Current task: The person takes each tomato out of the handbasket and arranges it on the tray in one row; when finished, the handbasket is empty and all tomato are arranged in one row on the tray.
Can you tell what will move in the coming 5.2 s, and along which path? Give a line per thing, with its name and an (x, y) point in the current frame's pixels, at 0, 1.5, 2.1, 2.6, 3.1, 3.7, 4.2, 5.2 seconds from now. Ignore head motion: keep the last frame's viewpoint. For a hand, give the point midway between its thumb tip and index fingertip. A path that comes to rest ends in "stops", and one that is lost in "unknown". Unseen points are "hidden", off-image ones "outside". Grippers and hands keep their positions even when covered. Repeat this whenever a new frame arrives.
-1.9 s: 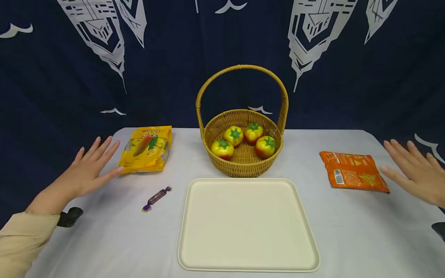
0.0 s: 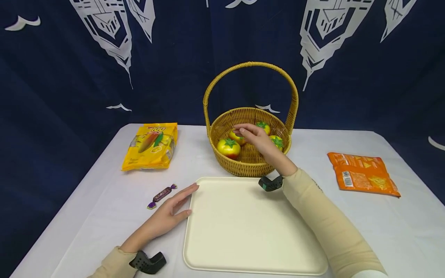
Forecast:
yellow-red tomato: (229, 148) (230, 143) (212, 175) (208, 183) (208, 187) stops
right hand: (242, 129) (234, 139) (216, 174) (210, 184) (212, 186) (233, 133) (244, 110) (242, 133)

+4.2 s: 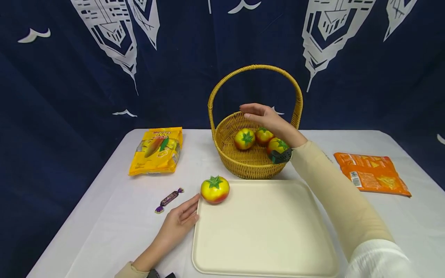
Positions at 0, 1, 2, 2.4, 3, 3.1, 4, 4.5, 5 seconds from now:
yellow-red tomato: (245, 139) (242, 142) (238, 151) (238, 155) (237, 146) (240, 144) (253, 190) (248, 189) (245, 189)
right hand: (248, 113) (247, 135) (245, 147) (244, 150) (244, 141) (248, 139) (262, 185) (258, 182) (255, 182)

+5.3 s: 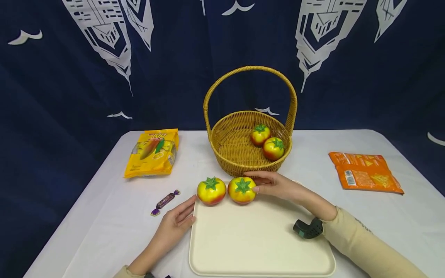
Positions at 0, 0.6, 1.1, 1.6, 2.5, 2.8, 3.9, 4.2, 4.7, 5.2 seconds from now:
yellow-red tomato: (261, 135) (261, 135) (261, 135) (261, 135) (261, 135) (259, 134) (281, 146) (288, 168) (283, 189) (281, 187)
right hand: (254, 181) (280, 154) (275, 115) (268, 110) (265, 128) (261, 132) (285, 147) (294, 170) (290, 191) (290, 188)

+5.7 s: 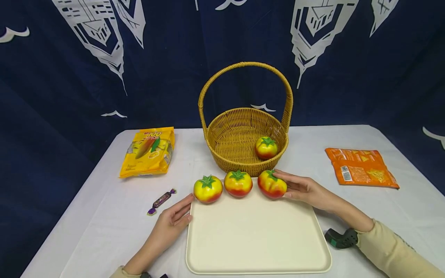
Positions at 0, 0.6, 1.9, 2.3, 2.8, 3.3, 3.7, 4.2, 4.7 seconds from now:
yellow-red tomato: (266, 148) (266, 148) (266, 148) (266, 148) (260, 150) (257, 148) (278, 143) (302, 179) (295, 183)
right hand: (284, 185) (289, 179) (272, 129) (264, 135) (257, 144) (254, 143) (276, 138) (298, 169) (292, 173)

